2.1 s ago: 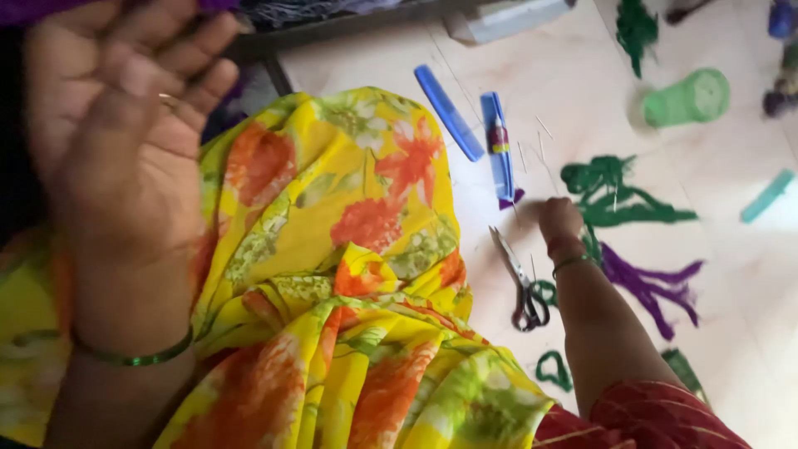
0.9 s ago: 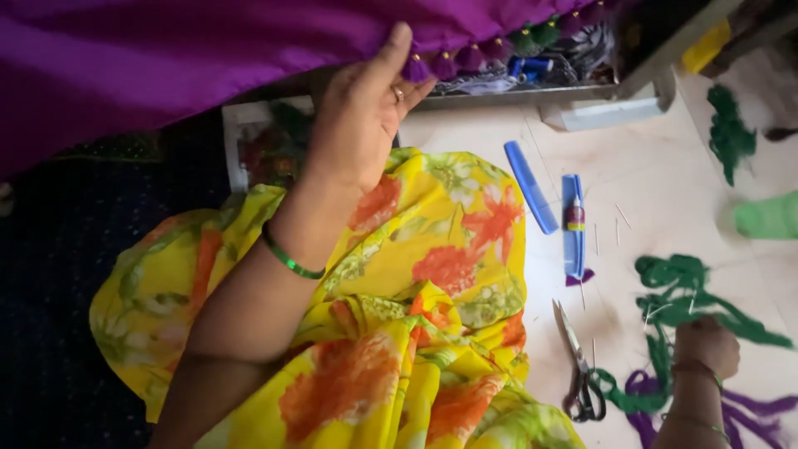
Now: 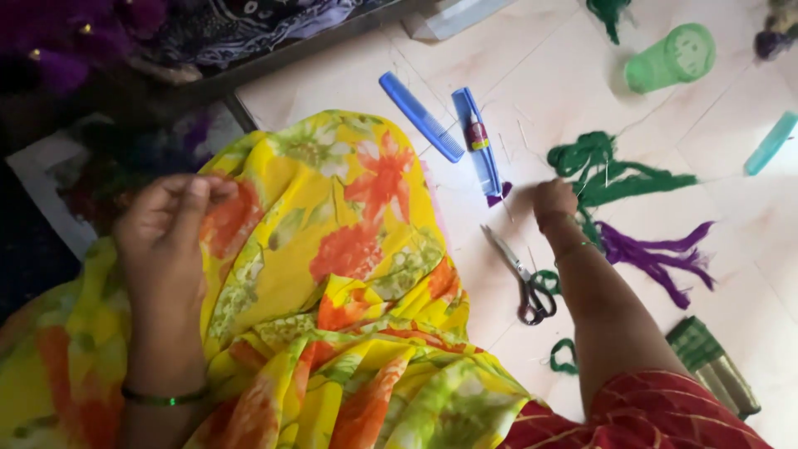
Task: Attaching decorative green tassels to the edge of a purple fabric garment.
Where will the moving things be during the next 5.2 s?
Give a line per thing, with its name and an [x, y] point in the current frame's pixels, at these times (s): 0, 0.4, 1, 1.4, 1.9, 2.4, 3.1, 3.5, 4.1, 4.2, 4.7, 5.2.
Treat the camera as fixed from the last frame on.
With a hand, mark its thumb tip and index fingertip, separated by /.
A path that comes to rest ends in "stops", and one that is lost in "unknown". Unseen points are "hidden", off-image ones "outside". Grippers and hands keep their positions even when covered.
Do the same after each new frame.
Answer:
green thread bundle with needle: hidden hidden [382, 228] [332, 210] [350, 188] [342, 190] [345, 183] [348, 199] [333, 209] [336, 208] [337, 215] [337, 219]
pink comb: hidden hidden hidden hidden hidden hidden [363, 169] [413, 98] [411, 137] [389, 119] [369, 157] [380, 136]
loose green thread strand: [546, 282] [546, 282] [546, 282] [546, 282] [544, 276] [577, 257] [509, 247] stops
left hand: [200, 182]/[210, 182] [246, 189]/[257, 190] [353, 224]/[360, 213] [190, 202]/[227, 172] [247, 202]/[247, 172] [229, 206]/[241, 192] [285, 234]/[281, 235] [290, 243]/[280, 252] [255, 252]/[245, 265] [251, 253]/[245, 267] [255, 256]/[250, 270] [254, 259]/[247, 272]
right hand: [546, 191]/[546, 193] [607, 151]/[610, 154] [347, 246]/[338, 197] [440, 202]/[436, 204] [467, 223]/[457, 198] [539, 188]/[551, 167] [401, 198]/[398, 179] [429, 145]/[434, 139] [408, 168]/[409, 151] [410, 169]/[408, 157] [411, 191]/[400, 173] [409, 176]/[404, 162]

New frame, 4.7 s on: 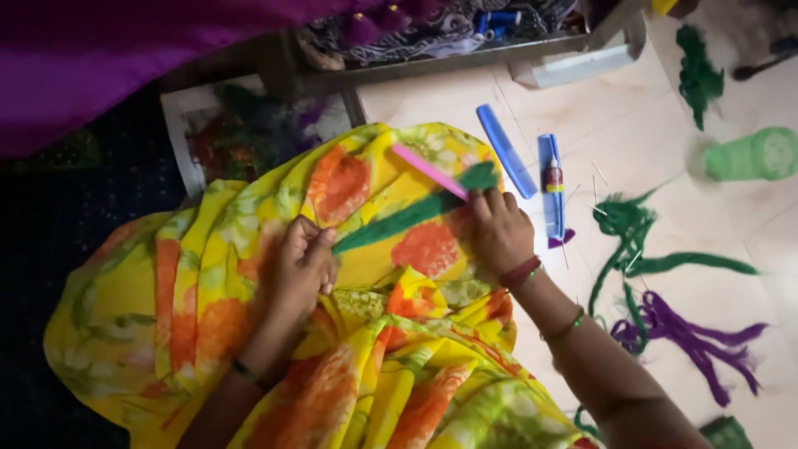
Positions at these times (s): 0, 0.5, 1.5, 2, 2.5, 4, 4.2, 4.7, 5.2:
purple saree with gold border: [112, 50] [112, 50] [112, 50] [112, 50] [112, 50] [112, 50] outside outside outside
green thread bundle with needle: [411, 215] [409, 218] [406, 212] [272, 187] hidden [512, 92] [394, 144] [319, 137] [299, 157]
pink comb: [431, 172] [447, 155] [440, 175] [352, 285] stops
black-handled scissors: [598, 331] [598, 331] [598, 331] [598, 331] [591, 314] [389, 275] stops
left hand: [330, 231]/[321, 243] [327, 235]/[317, 245] [302, 229]/[293, 236] [175, 221]/[173, 235] [149, 205]/[147, 207] [302, 136]/[285, 92] [301, 74]/[321, 78] [277, 111]/[291, 117] [288, 104]/[311, 138]
right hand: [480, 211]/[475, 192] [481, 197]/[481, 183] [488, 205]/[492, 199] [564, 238]/[560, 232] [588, 321]/[592, 312] [565, 46]/[542, 11] [384, 116]/[371, 106] [353, 117]/[339, 111] [286, 129]/[300, 114]

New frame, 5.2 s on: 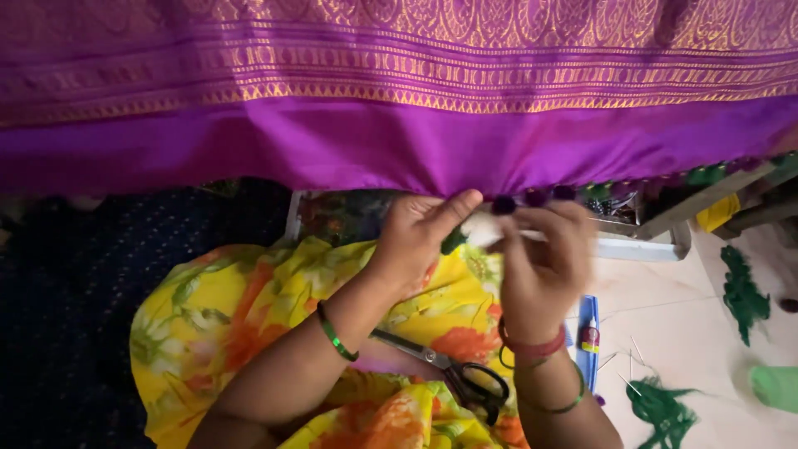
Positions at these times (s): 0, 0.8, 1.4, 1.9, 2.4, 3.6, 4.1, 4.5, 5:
purple saree with gold border: [399, 94] [370, 106] [368, 108] [397, 103] [372, 92] [396, 116] [370, 87] [368, 83] [370, 79]
green thread bundle with needle: [454, 239] [435, 229] [567, 129] [471, 268] [448, 209] [421, 214] [428, 231] [435, 216] [438, 220]
pink comb: [393, 362] [393, 362] [393, 362] [393, 362] [393, 362] [367, 340] [562, 193] [533, 233] [428, 320]
left hand: [464, 204]/[465, 229] [441, 187]/[463, 192] [440, 184]/[458, 207] [454, 205]/[460, 197] [442, 200]/[450, 203] [458, 159]/[465, 168] [463, 170]/[466, 183] stops
right hand: [488, 222]/[500, 215] [507, 162]/[522, 161] unknown

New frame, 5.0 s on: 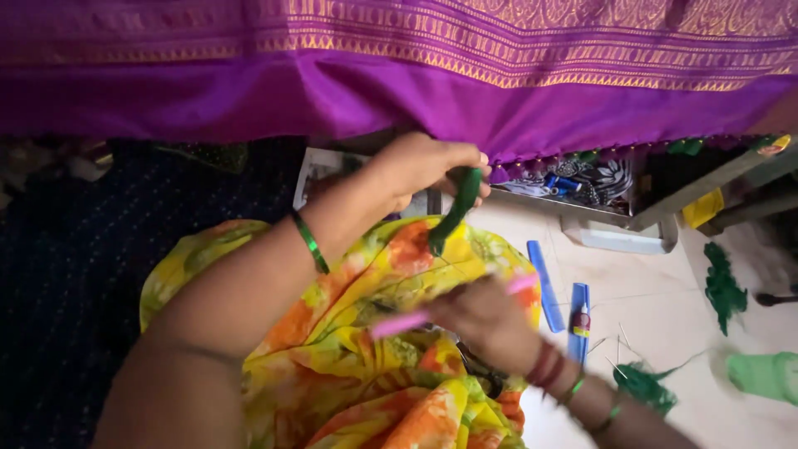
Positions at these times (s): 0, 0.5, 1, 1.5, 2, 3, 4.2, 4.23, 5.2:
purple saree with gold border: [399, 62] [400, 46] [405, 61] [420, 66] [427, 62] [397, 68] [390, 65] [391, 64] [379, 46]
green thread bundle with needle: [458, 210] [463, 186] [444, 233] [441, 227] [448, 209] [462, 210] [456, 217] [456, 217] [447, 214]
pink comb: [449, 308] [416, 307] stops
left hand: [481, 158]/[484, 172] [464, 192]/[470, 187] [471, 181]/[468, 182] [464, 185]/[471, 188] [462, 177]/[470, 177] [467, 172]/[478, 177] [474, 170]/[485, 173] [474, 170]/[485, 172] [465, 165]/[466, 151]
right hand: [453, 325]/[430, 306] [481, 155]/[471, 163] [482, 167]/[468, 163] [467, 201]/[457, 203] outside [494, 242]/[492, 232] [480, 226]/[486, 207] [484, 225]/[487, 210] [479, 135]/[470, 133]

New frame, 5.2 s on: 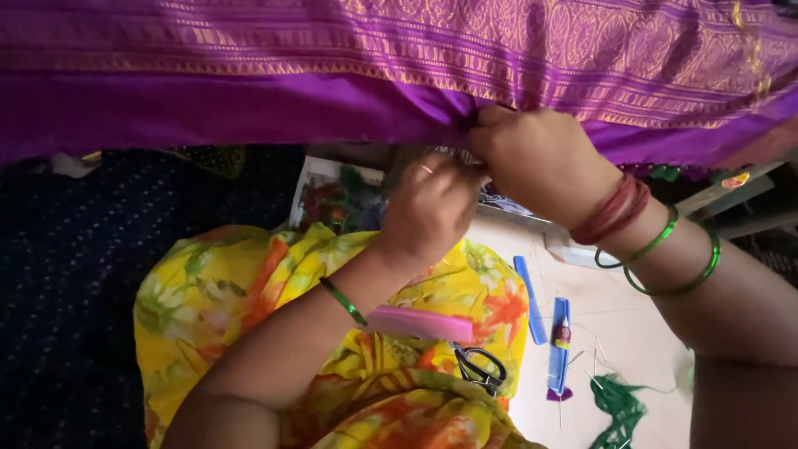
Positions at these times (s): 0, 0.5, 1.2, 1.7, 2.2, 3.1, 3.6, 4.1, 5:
purple saree with gold border: [399, 69] [413, 79] [425, 66] [424, 77] [427, 78] [431, 87] stops
green thread bundle with needle: [457, 225] [452, 225] [451, 224] [451, 223] [459, 218] [473, 207] [479, 203] [486, 202] hidden
thin gold thread: hidden hidden hidden hidden hidden [474, 183] [472, 180] [472, 185] [494, 204]
left hand: [476, 183]/[478, 169] [473, 197]/[473, 193] [480, 193]/[483, 180] [465, 198]/[467, 189] [472, 198]/[477, 183] [455, 177]/[455, 186] [460, 181]/[451, 180] [456, 179]/[454, 170] [481, 209]/[483, 199]
right hand: [490, 155]/[481, 153] [511, 203]/[512, 188] [483, 156]/[476, 149] [514, 205]/[509, 200] [482, 165]/[478, 156] [491, 191]/[488, 192] [485, 190]/[485, 192] [481, 195]/[485, 197] [510, 213]/[503, 204]

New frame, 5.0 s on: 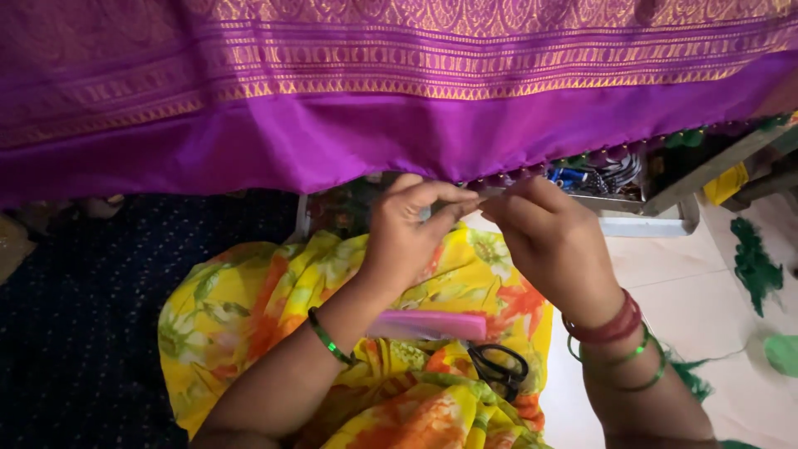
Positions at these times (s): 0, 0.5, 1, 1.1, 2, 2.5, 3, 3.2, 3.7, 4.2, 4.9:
purple saree with gold border: [399, 87] [385, 91] [399, 86] [403, 85] [409, 87] [407, 82] [400, 80] [405, 82] [414, 84] [381, 82] [407, 77]
green thread bundle with needle: hidden hidden [462, 220] [457, 226] [455, 208] [455, 208] [455, 208] [445, 221] hidden hidden [472, 236]
thin gold thread: [480, 200] [451, 172] [473, 202] [470, 194] [451, 180] [467, 182] [460, 181] [463, 189] [456, 183] [447, 177] [479, 191]
left hand: [469, 205]/[469, 194] [455, 198]/[453, 196] [465, 207]/[464, 202] [466, 209]/[464, 206] [468, 217]/[455, 205] [445, 188]/[449, 179] [443, 174]/[433, 177] [445, 182]/[441, 185] [465, 205]/[465, 198] [449, 196]/[444, 195] [465, 201]/[457, 196]
right hand: [496, 209]/[486, 200] [467, 199]/[459, 184] [485, 207]/[485, 192] [482, 210]/[483, 197] [475, 196]/[479, 189] [481, 187]/[484, 180] [486, 193]/[477, 182] [483, 203]/[484, 192] [490, 191]/[487, 183] [469, 196]/[455, 182] [502, 194]/[506, 189]

